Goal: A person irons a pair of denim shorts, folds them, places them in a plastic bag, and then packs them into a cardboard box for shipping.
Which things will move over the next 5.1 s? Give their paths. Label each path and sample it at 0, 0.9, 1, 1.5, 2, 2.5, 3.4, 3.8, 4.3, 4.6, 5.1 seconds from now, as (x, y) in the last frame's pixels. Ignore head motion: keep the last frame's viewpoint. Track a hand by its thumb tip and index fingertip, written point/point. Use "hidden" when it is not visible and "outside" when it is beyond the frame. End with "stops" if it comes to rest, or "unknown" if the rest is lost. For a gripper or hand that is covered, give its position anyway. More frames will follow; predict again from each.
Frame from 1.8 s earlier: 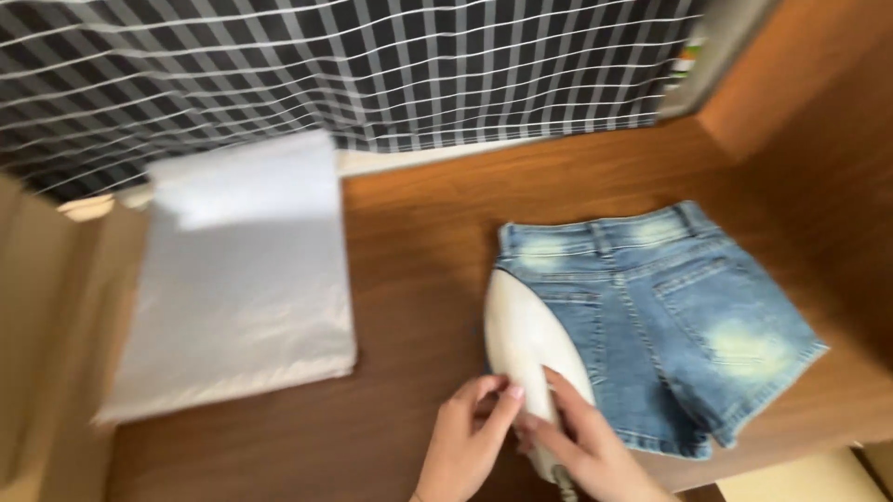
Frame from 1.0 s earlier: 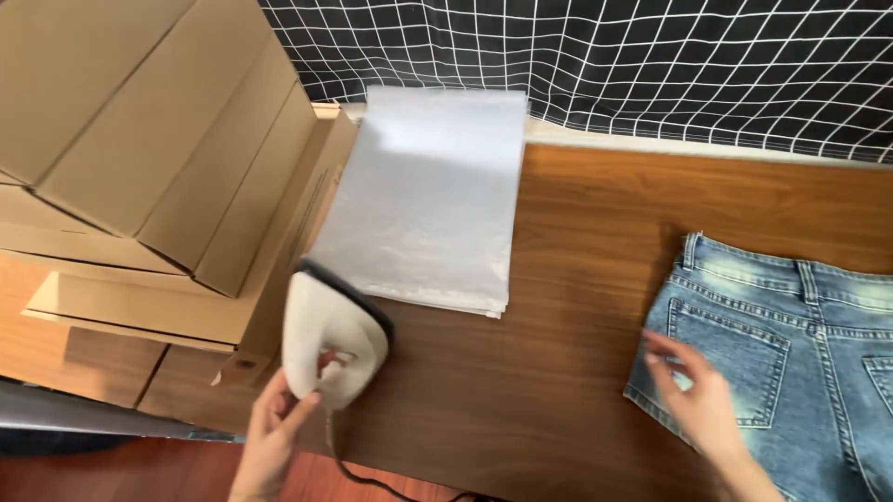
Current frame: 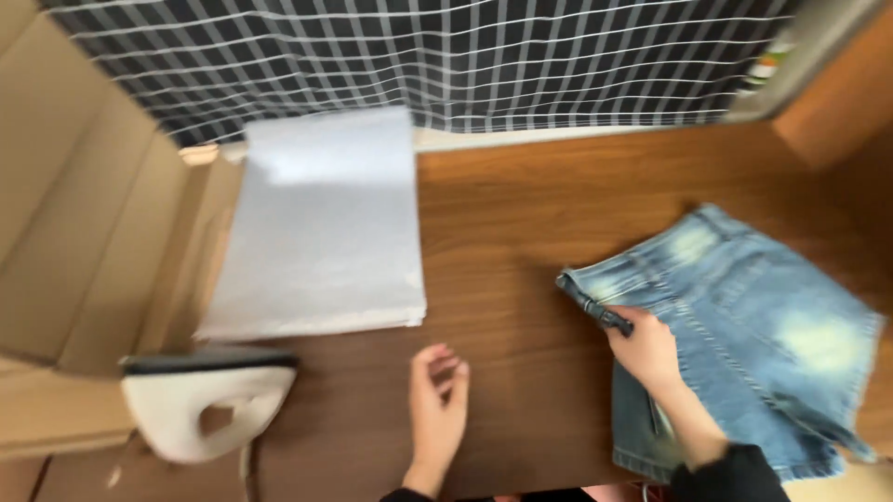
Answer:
white electric iron: (209, 402) (209, 402) (209, 402) (209, 402) (209, 402) (238, 383) (647, 296) (577, 286) (551, 280) (608, 277) (631, 281)
blue denim shorts: (733, 349) (686, 324) (671, 327) (662, 330) (656, 325) stops
left hand: (462, 367)/(448, 351) (578, 307)/(571, 300) (560, 298)/(549, 298) (538, 342)/(517, 349) (308, 434)/(260, 492) (285, 421)/(262, 425) (670, 253)/(657, 269) (581, 244)/(577, 263) (522, 357)/(512, 313) (518, 363)/(521, 311) (633, 261)/(618, 260)
right hand: (612, 328)/(607, 308) (828, 237)/(813, 229) (805, 239)/(805, 220) (769, 326)/(778, 289) (694, 312)/(699, 280) (695, 311)/(698, 280) (698, 307)/(705, 276) (695, 307)/(701, 274) (556, 271)/(557, 242) (620, 268)/(630, 243) (681, 297)/(687, 268)

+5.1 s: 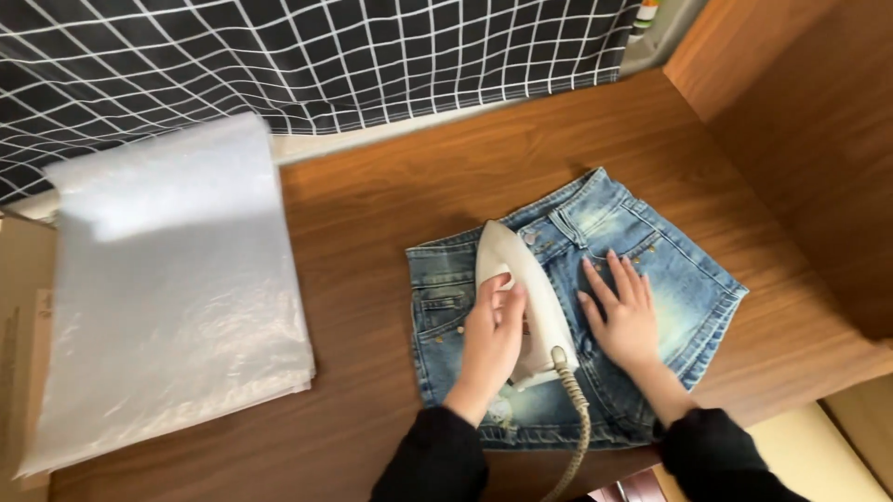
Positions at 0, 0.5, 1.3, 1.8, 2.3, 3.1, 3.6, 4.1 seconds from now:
white electric iron: (522, 307) (565, 377) (481, 406) (495, 402) (576, 410) (655, 239) (691, 235) (644, 261)
left hand: (518, 286)/(508, 279) (599, 362)/(611, 382) (426, 399)/(432, 402) (425, 399)/(402, 379) (376, 363)/(361, 346) (513, 298)/(521, 258) (682, 255)/(651, 244) (679, 284)/(647, 284)
right hand: (583, 296)/(584, 264) (585, 296)/(589, 263) (580, 314)/(576, 299) (494, 428)/(503, 390) (594, 409)/(571, 393) (648, 241)/(646, 241) (734, 240)/(712, 234) (739, 279)/(695, 269)

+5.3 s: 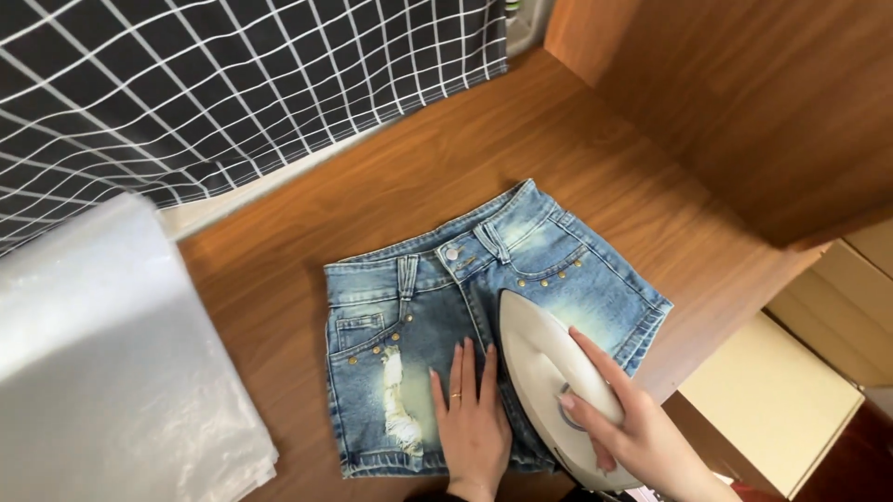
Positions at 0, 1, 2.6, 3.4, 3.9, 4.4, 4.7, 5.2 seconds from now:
white electric iron: (565, 390) (670, 305) outside outside stops
blue denim shorts: (481, 337) (481, 337) (481, 337) (481, 337) (530, 345) (556, 350) (556, 341) (515, 333)
left hand: (494, 390)/(492, 346) (612, 337)/(602, 313) outside unknown
right hand: (565, 403)/(567, 332) (695, 260)/(664, 257) (494, 353)/(489, 321) (435, 435)/(427, 388) (516, 442)/(508, 397) (529, 377)/(526, 387) (659, 272)/(629, 251) (626, 258)/(617, 231)

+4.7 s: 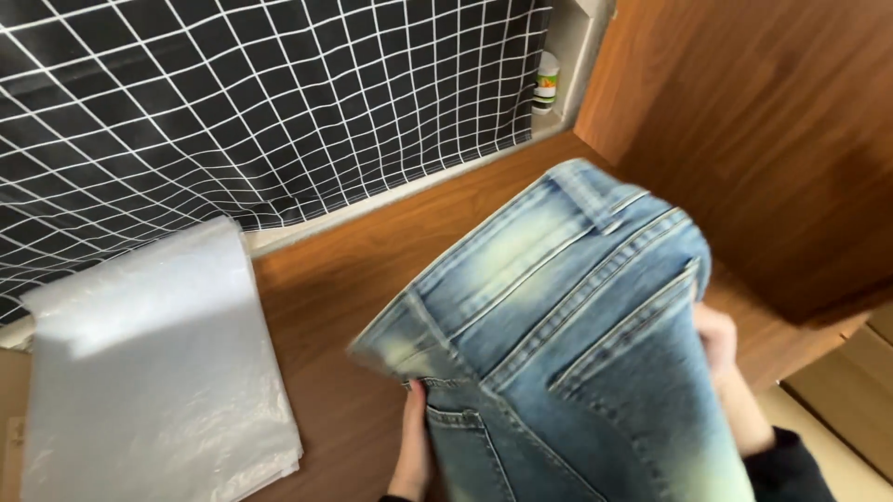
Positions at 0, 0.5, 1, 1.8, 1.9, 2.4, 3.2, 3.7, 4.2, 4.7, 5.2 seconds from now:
white electric iron: outside outside outside outside (363, 479) (505, 329) (447, 357) (442, 358) (503, 329) (512, 333) (546, 395)
blue denim shorts: (565, 356) (533, 350) (541, 331) stops
left hand: (415, 380)/(439, 362) (423, 393)/(398, 390) outside outside (352, 457)/(362, 451) (521, 274)/(525, 296) (420, 412)/(415, 375) (416, 417)/(407, 383) (429, 393)/(417, 364) (516, 295)/(526, 315) (575, 406)/(563, 390)
right hand: (652, 293)/(629, 279) (635, 298)/(627, 275) (541, 340)/(530, 302) (539, 337)/(528, 300) (541, 333)/(529, 299) (555, 327)/(541, 296) (440, 349)/(455, 318) (430, 359)/(430, 306) (525, 299)/(516, 281) (557, 317)/(549, 289) (558, 316)/(549, 288)

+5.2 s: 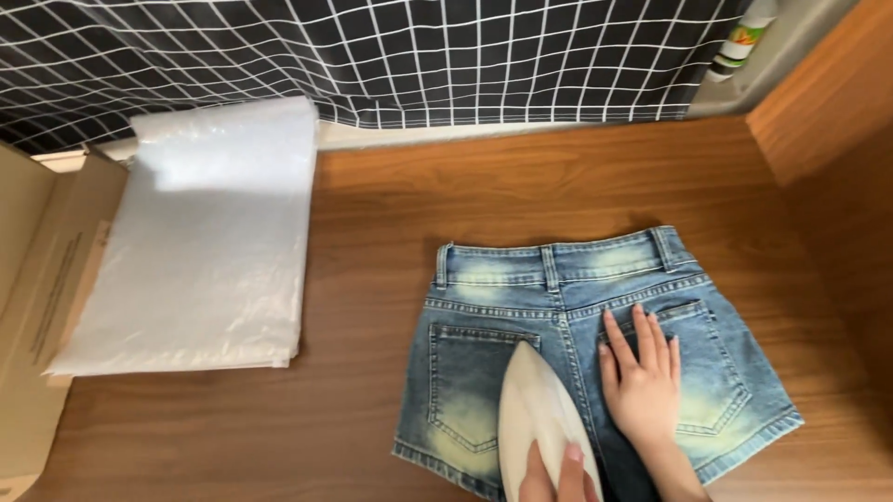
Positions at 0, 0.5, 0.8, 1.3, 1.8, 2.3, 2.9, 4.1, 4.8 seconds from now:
white electric iron: (546, 432) (445, 429) (421, 428) (538, 478) (621, 363) (703, 329) (759, 350) (579, 381) (683, 455)
left hand: (569, 470)/(562, 448) (417, 397)/(421, 403) (403, 394)/(391, 362) (487, 408)/(466, 356) (464, 344)/(464, 321) (528, 325)/(536, 293) (775, 399)/(746, 364) (515, 403)/(514, 360) (518, 411)/(517, 365)
right hand: (604, 350)/(609, 316) (620, 379)/(622, 352) (430, 456)/(452, 386) outside/(579, 453) (621, 362)/(628, 307) (671, 340)/(701, 300) (825, 386)/(788, 360) (575, 368)/(591, 320) (690, 453)/(732, 416)

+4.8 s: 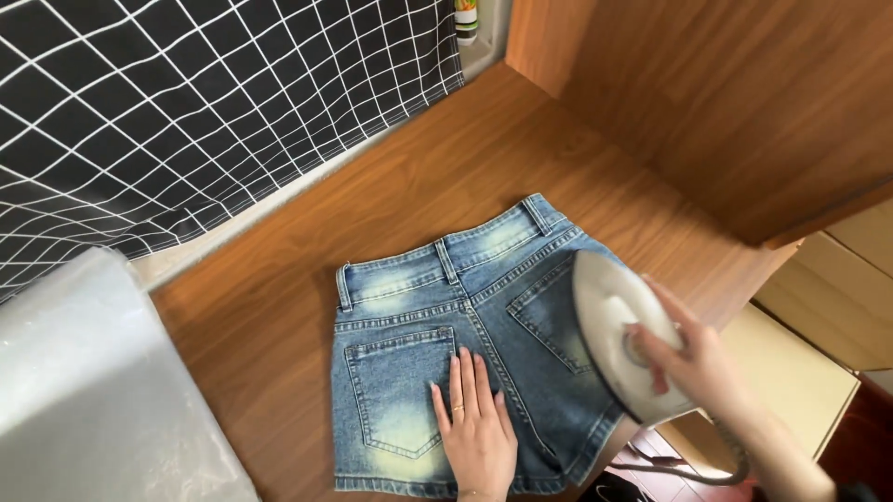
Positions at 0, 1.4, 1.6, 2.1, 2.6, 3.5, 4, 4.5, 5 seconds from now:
white electric iron: (632, 339) (598, 374) (614, 366) (745, 275) (763, 201) (768, 234) stops
blue denim shorts: (481, 356) (481, 356) (481, 356) (481, 356) (481, 356) (566, 399) (480, 420) (493, 327) (526, 314)
left hand: (503, 393)/(478, 356) (636, 402)/(620, 388) (659, 399)/(639, 389) (788, 341)/(748, 332) (619, 256)/(584, 238) outside/(578, 469) outside (472, 491)/(440, 447) (470, 490)/(481, 433)
right hand: (635, 330)/(641, 283) (663, 336)/(644, 321) (678, 320)/(653, 320) (754, 305)/(737, 297) (770, 265)/(756, 249) (640, 310)/(608, 290) (536, 290)/(531, 289) (533, 336)/(519, 289) (658, 372)/(614, 366)

